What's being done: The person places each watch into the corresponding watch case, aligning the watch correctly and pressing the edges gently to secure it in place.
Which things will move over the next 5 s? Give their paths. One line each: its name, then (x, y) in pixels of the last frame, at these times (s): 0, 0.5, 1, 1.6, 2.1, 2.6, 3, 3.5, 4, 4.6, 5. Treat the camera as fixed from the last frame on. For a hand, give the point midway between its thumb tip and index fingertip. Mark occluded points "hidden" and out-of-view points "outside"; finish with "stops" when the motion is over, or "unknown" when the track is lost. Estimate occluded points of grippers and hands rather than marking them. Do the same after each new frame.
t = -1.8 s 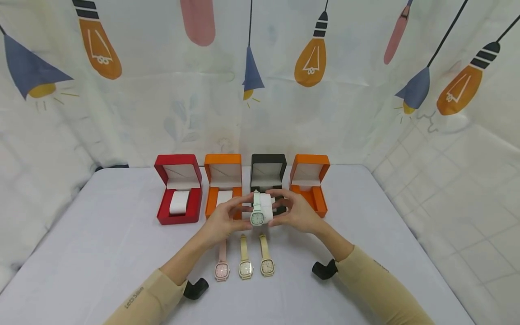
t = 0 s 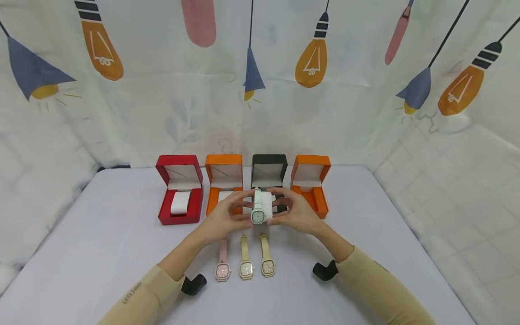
left hand: (246, 209) (246, 209) (245, 210) (244, 212) (245, 213) (245, 214) (245, 215) (249, 214) (253, 217) stops

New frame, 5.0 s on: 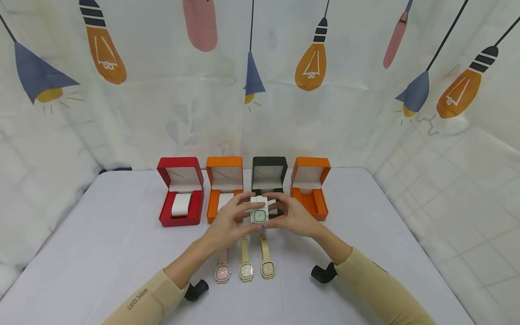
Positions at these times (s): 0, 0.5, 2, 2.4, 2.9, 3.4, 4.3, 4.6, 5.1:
mint green watch on white cushion: (259, 211) (257, 210) (257, 208) (257, 208) (260, 209) (267, 210) (303, 197) (309, 197) (312, 198)
left hand: (255, 219) (254, 216) (252, 210) (251, 209) (253, 207) (254, 209) (256, 215) stops
right hand: (255, 212) (253, 212) (252, 210) (252, 210) (255, 210) (261, 211) (298, 198) (305, 197) (307, 198)

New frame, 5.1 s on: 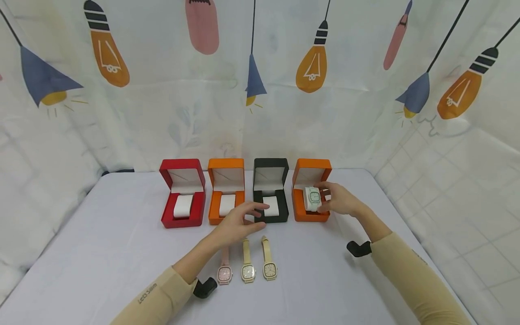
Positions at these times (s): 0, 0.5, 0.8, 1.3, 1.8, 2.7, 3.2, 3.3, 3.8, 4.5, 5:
left hand: (259, 218) (261, 218) (264, 217) (276, 206) (295, 189) (302, 170) (300, 166) (301, 165) (302, 166) (304, 171) (304, 175)
right hand: (309, 199) (307, 203) (308, 201) (324, 163) (319, 157) (315, 162) (316, 162) (316, 163) (316, 165) (318, 171) (319, 176)

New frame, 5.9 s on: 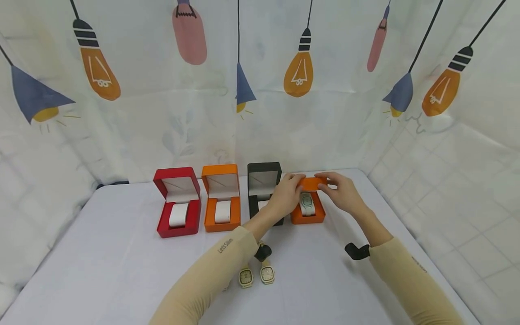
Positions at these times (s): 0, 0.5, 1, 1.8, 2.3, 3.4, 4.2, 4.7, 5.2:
left hand: (298, 182) (299, 186) (298, 188) (298, 202) (298, 204) (272, 200) (253, 215) (250, 228) (253, 244)
right hand: (311, 182) (311, 186) (311, 189) (311, 203) (311, 204) (301, 201) (266, 208) (259, 211) (260, 211)

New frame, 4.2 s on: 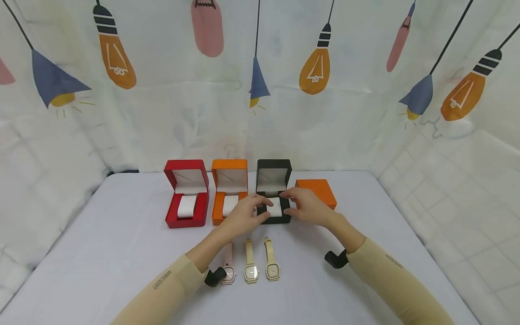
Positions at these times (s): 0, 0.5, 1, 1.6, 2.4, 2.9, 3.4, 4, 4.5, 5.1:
left hand: (263, 211) (259, 225) (261, 241) (262, 249) (259, 256) (262, 263) (266, 266) (270, 268) stops
right hand: (275, 205) (268, 207) (268, 208) (268, 203) (266, 206) (266, 205) stops

